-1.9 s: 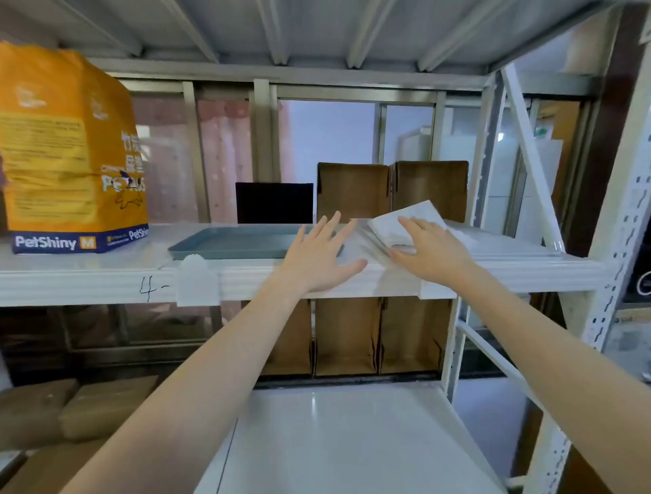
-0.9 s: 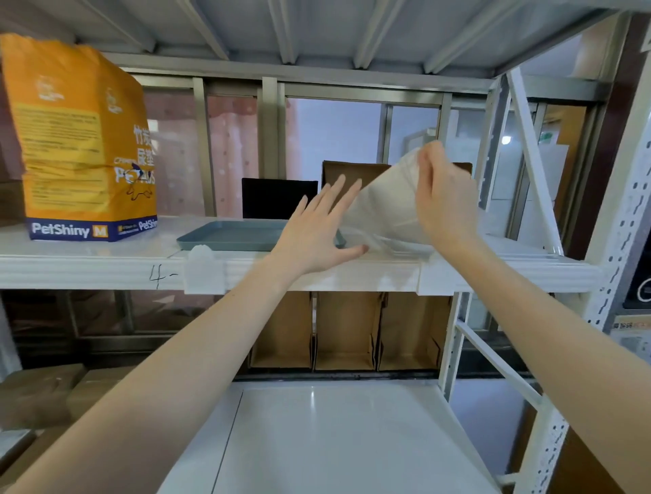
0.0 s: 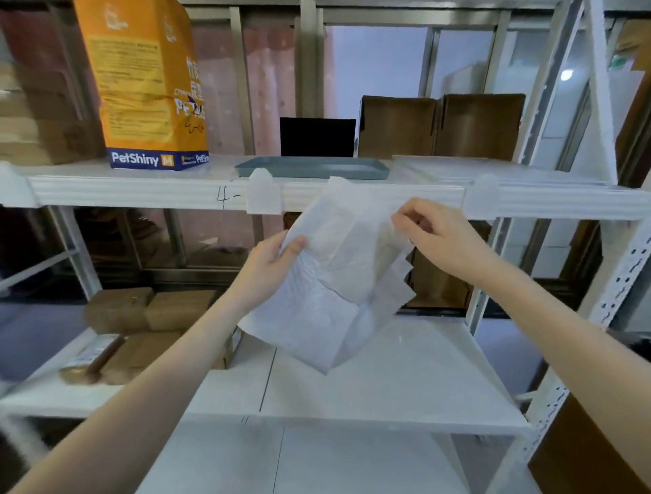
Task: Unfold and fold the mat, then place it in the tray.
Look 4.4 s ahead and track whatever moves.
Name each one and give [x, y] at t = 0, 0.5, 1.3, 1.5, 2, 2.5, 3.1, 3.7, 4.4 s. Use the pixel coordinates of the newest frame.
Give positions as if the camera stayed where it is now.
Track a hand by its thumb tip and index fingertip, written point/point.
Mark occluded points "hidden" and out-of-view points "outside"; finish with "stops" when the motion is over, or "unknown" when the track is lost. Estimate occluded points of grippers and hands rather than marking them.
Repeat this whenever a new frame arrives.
gray and white pet mat: [331, 275] [360, 361] [363, 375] [347, 379] [330, 361] [341, 342] [353, 301] [377, 334] [292, 314]
left hand: [304, 236]/[307, 252] [312, 273]/[318, 242] [362, 278]/[356, 280] [351, 266]/[344, 269] [325, 251]/[324, 255] [305, 228]/[296, 236] [307, 259]/[305, 237] [322, 238]/[323, 251] [325, 210]/[335, 214]
right hand: [393, 216]/[391, 224] [346, 272]/[358, 277] [369, 273]/[357, 255] [367, 288]/[367, 272] [343, 270]/[349, 257] [381, 269]/[399, 254] [389, 211]/[393, 210] [349, 273]/[387, 271] [329, 276]/[333, 234]

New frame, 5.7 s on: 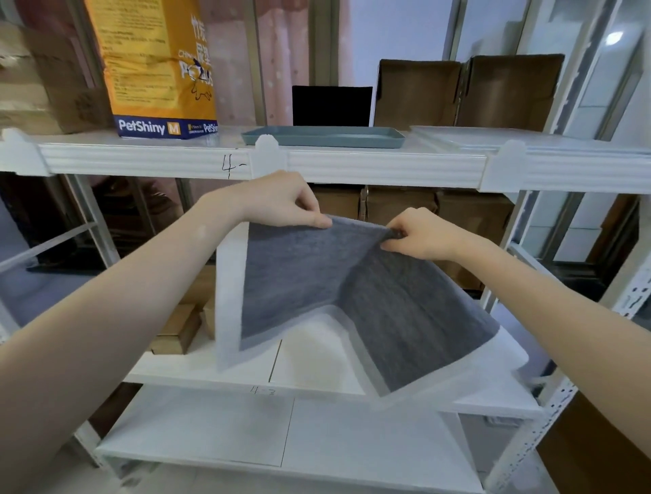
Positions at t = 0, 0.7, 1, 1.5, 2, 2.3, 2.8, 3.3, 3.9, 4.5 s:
gray and white pet mat: [351, 290] [373, 287] [348, 287] [370, 234] [325, 288] [336, 267] [334, 231] [349, 137] [332, 83] [305, 64]
left hand: [336, 219]/[319, 231] [373, 242]/[378, 220] [359, 219]/[362, 208] [348, 242]/[345, 235] [357, 197]/[352, 201] [367, 176]/[363, 179] [318, 138]/[304, 140] [291, 86]/[276, 82] [260, 53]/[272, 22] outside
right hand: [377, 241]/[379, 246] [375, 191]/[379, 200] [365, 172]/[359, 186] [389, 163]/[389, 158] [368, 173]/[363, 201] [335, 222]/[329, 186] [364, 222]/[365, 218] [401, 114]/[394, 111] [385, 61]/[384, 60] outside

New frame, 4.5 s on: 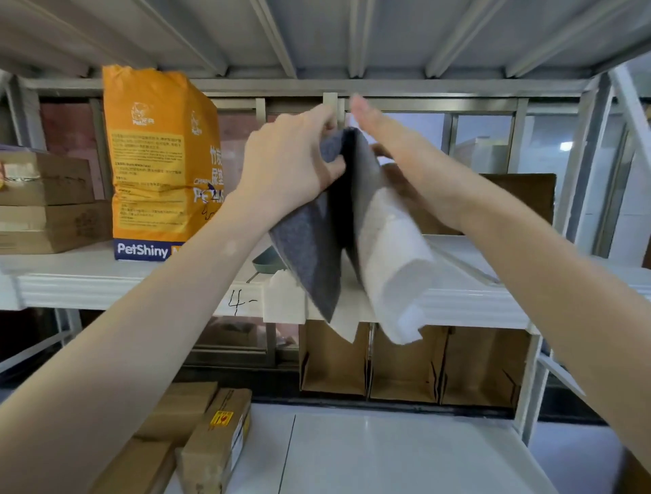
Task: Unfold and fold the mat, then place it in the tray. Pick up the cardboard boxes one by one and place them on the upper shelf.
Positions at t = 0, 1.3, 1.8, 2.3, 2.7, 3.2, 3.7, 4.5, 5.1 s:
gray and white pet mat: [351, 234] [336, 247] [343, 250] [342, 254] [333, 270] [333, 270] [333, 270] hidden hidden
long cardboard box with yellow stickers: [217, 440] [217, 440] [217, 440] [217, 440] [217, 440] [217, 440] [217, 440] [224, 430] [232, 404]
left hand: [342, 147]/[331, 127] [303, 255]/[311, 257] [338, 245]/[339, 237] [340, 244]/[329, 233] [297, 225]/[287, 190] [162, 343]/[161, 285] [47, 445]/[61, 394] [166, 458]/[168, 413] [181, 441]/[183, 393]
right hand: [345, 108]/[342, 129] [378, 257]/[380, 267] [344, 246]/[345, 241] [350, 251]/[358, 235] [351, 229]/[357, 190] [214, 347]/[211, 284] [91, 445]/[98, 399] [171, 439]/[218, 409] [217, 412]/[245, 389]

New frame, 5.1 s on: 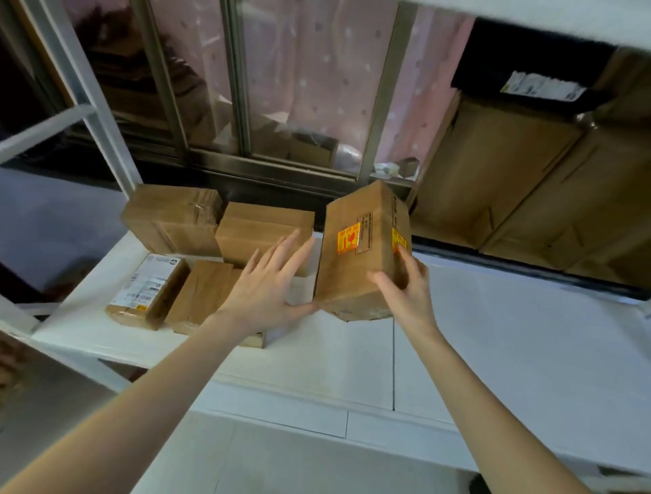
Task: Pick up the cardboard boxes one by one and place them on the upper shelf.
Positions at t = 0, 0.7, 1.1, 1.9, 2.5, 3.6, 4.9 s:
long cardboard box with yellow stickers: [361, 252] [388, 229] [372, 278] [337, 323] stops
plain brown cardboard box: [244, 311] [244, 311] [244, 311] [246, 306] [262, 265] [302, 257] [342, 265]
left hand: [329, 302]/[314, 234] [386, 299]/[334, 221] [370, 319]/[358, 265] [260, 305]/[240, 276] [244, 314]/[239, 253] [267, 239]/[232, 198] [270, 210]/[299, 277]
right hand: [367, 268]/[395, 240] [410, 278]/[431, 250] [406, 281]/[378, 288] [289, 293]/[308, 259] [250, 314]/[277, 267] [369, 260]/[362, 202] [412, 246]/[381, 202]

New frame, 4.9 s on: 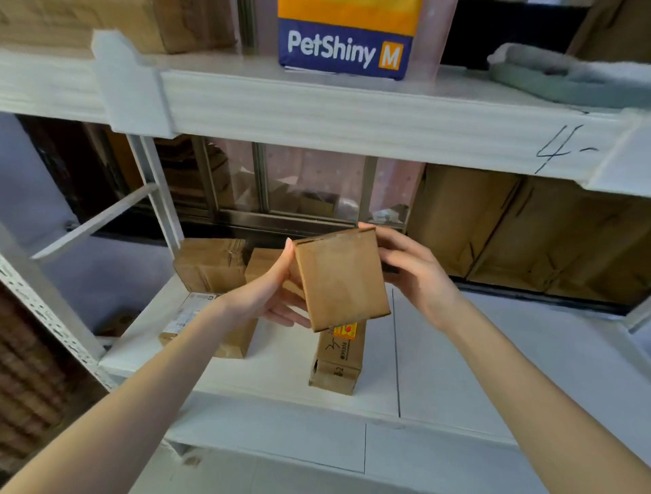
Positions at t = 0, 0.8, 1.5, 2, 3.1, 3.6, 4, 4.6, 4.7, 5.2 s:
long cardboard box with yellow stickers: [340, 354] [340, 354] [340, 354] [340, 354] [340, 354] [340, 354] [340, 354] [360, 330] [376, 329] [513, 321]
plain brown cardboard box: [341, 278] [608, 308] hidden outside outside stops
left hand: [294, 241]/[312, 286] [549, 211]/[434, 216] unknown
right hand: [376, 254]/[356, 231] [630, 352]/[594, 194] unknown

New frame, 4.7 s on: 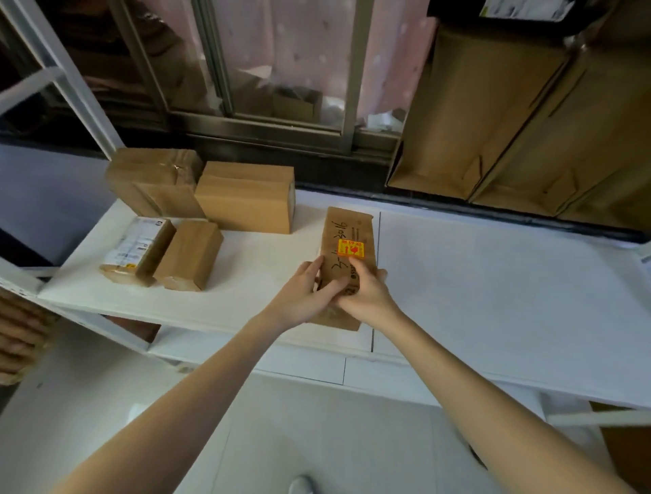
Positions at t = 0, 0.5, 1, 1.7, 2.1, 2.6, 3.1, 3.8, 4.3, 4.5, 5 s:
long cardboard box with yellow stickers: [348, 265] [525, 260] outside outside outside outside hidden hidden hidden hidden hidden
small box with white shipping label: [136, 251] [136, 251] [136, 251] [136, 251] [136, 251] [136, 251] [136, 251] [136, 251] [140, 247] [155, 251] [178, 262]
small taped brown box: [189, 255] [189, 255] [189, 255] [189, 255] [189, 255] [189, 255] [189, 255] [189, 255] [194, 251] [213, 249] [249, 266]
left hand: [349, 276]/[325, 254] [547, 283]/[507, 245] outside/[650, 270] [630, 343]/[622, 297] [641, 306]/[632, 250] [467, 245]/[443, 180] [215, 224]/[166, 164] [165, 268]/[131, 233] [153, 271]/[121, 244] [170, 278]/[132, 249] [191, 286]/[151, 255]
right hand: [326, 291]/[348, 254] [489, 271]/[531, 250] outside outside outside [513, 246]/[540, 169] [274, 225]/[276, 153] [185, 272]/[185, 223] [158, 283]/[163, 252] [168, 276]/[186, 247] [217, 282]/[234, 249]

